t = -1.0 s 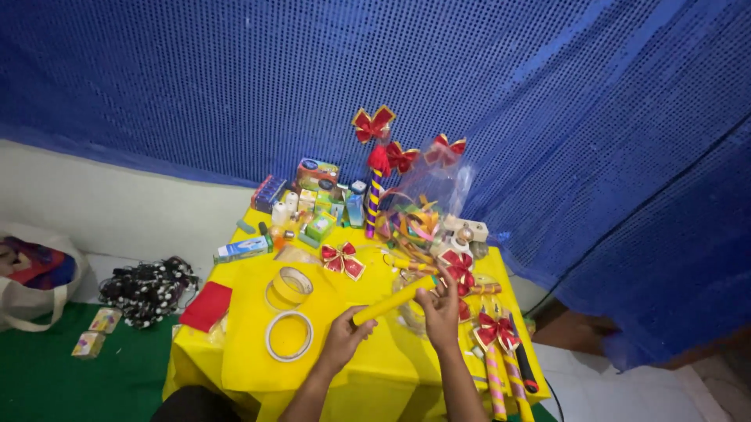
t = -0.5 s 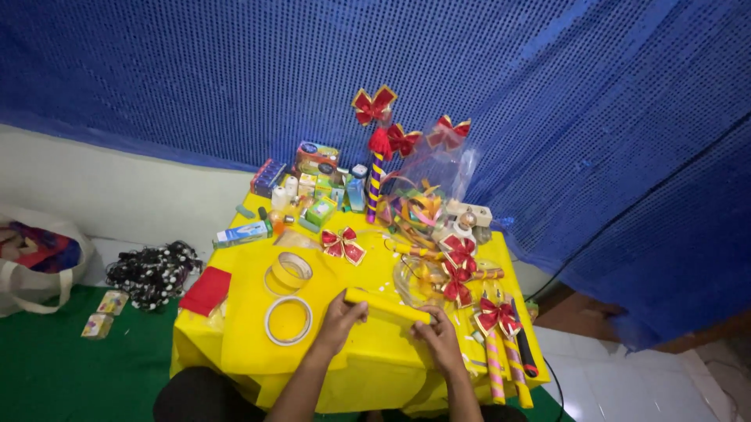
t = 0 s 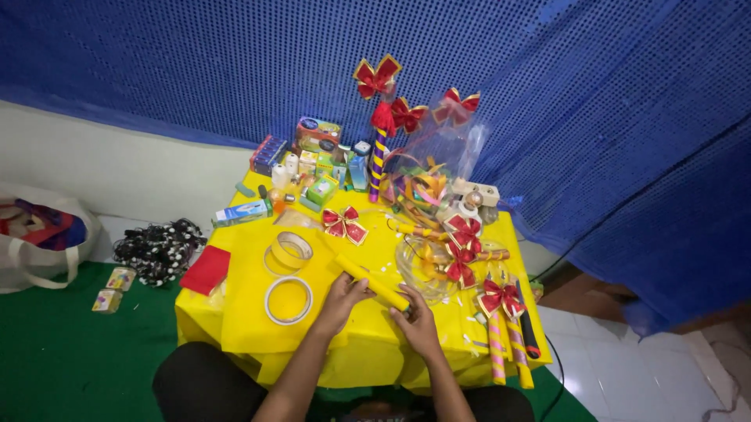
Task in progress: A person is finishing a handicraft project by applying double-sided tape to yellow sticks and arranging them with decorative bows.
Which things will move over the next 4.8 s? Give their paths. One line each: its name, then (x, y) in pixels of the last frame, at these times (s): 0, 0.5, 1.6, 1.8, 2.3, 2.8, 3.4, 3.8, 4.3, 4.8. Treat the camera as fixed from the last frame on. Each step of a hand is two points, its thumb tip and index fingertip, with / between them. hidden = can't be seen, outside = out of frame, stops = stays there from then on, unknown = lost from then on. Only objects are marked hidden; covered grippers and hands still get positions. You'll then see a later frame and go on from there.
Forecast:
yellow wrapped stick: (373, 282) (375, 288) (389, 278) (390, 272) (396, 275) (395, 277) (385, 267) (376, 264) (363, 277) (363, 279)
left hand: (368, 281)/(371, 264) (383, 295)/(387, 285) (388, 306)/(394, 299) (388, 306)/(394, 300) (385, 304)/(394, 303) (390, 307)/(396, 302) (384, 297)/(391, 289) (382, 292)/(385, 275) (364, 282)/(369, 265) (367, 283)/(368, 269)
right hand: (392, 308)/(397, 285) (397, 308)/(395, 294) (395, 267)/(403, 246) (397, 271)/(407, 248) (397, 273)/(397, 260) (397, 269)/(398, 254) (395, 270)/(396, 253) (374, 312)/(381, 284) (380, 313)/(379, 295) (385, 304)/(381, 290)

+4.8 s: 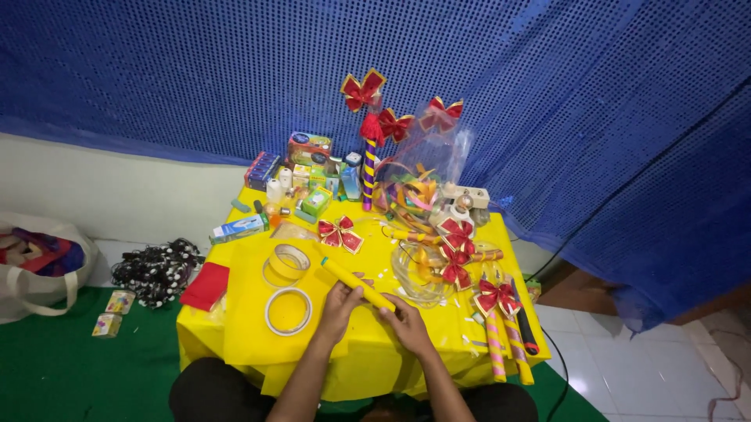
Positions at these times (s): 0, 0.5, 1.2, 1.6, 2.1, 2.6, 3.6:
yellow wrapped stick: (358, 285) (367, 285) (355, 286) (357, 293) (357, 292) (361, 289) (365, 303)
left hand: (362, 288)/(363, 275) (370, 286)/(373, 276) (364, 282)/(360, 280) (365, 282)/(366, 281) (363, 281)/(365, 278) (367, 287)/(371, 280) (375, 295)/(382, 297)
right hand: (381, 308)/(376, 295) (382, 307)/(381, 292) (381, 309)/(377, 305) (392, 304)/(395, 290) (411, 263)/(407, 256) (369, 250)/(366, 242) (386, 273)/(385, 264)

